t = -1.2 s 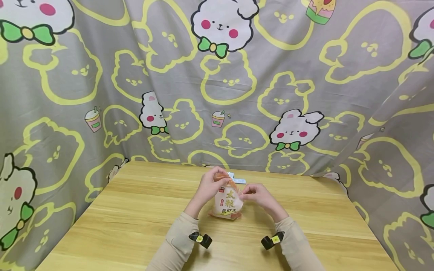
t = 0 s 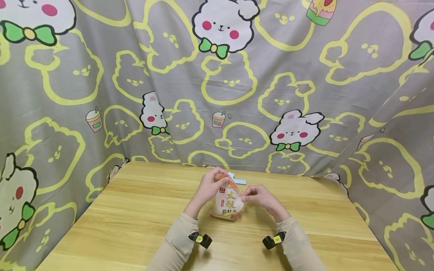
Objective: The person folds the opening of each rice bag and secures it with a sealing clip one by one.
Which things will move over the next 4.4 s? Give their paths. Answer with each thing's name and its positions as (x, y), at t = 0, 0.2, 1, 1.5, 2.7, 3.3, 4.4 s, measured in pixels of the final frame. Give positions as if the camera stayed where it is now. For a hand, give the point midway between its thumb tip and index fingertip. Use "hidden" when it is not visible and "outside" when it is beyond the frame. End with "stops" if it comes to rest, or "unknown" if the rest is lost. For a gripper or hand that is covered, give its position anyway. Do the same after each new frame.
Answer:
right hand: (244, 201) (244, 200) (242, 199) (244, 194) (242, 183) (241, 178) (236, 174)

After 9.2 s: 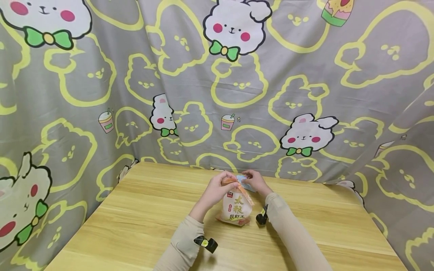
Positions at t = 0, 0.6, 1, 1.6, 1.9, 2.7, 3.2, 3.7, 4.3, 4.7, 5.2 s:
light blue sealing clip: (243, 181) (245, 183) (246, 182) (246, 182) (247, 182) (247, 183) (249, 183) (254, 184) (257, 184) (259, 185) (260, 188)
right hand: (243, 178) (242, 179) (245, 178) (246, 177) (246, 178) (249, 179) (253, 179) (257, 179) (261, 180) (263, 181) (265, 182)

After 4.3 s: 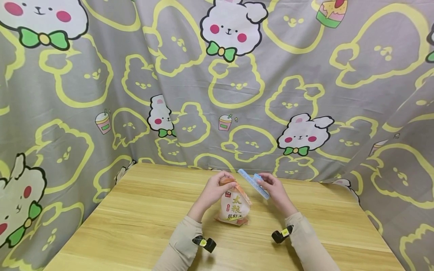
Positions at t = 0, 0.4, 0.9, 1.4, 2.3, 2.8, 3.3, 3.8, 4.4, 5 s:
light blue sealing clip: (254, 183) (256, 185) (258, 187) (259, 189) (257, 191) (257, 192) (256, 193) (255, 194) (253, 195) (252, 196)
right hand: (259, 179) (261, 180) (262, 182) (262, 185) (263, 188) (264, 188) (265, 190) (263, 191) (261, 192) (260, 193)

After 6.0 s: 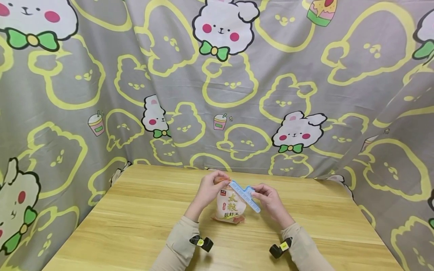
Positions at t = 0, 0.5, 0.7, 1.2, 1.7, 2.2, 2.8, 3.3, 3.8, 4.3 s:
left hand: (229, 181) (229, 181) (230, 181) (229, 181) (227, 179) (222, 178) (218, 180) stops

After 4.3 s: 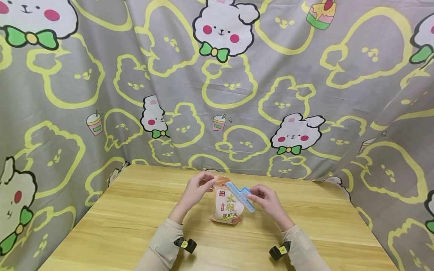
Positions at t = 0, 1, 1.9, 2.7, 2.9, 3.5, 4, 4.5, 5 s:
light blue sealing clip: (241, 196) (240, 195) (239, 194) (238, 193) (237, 192) (237, 192) (236, 191) stops
right hand: (249, 195) (248, 195) (247, 194) (246, 192) (245, 192) (245, 191) stops

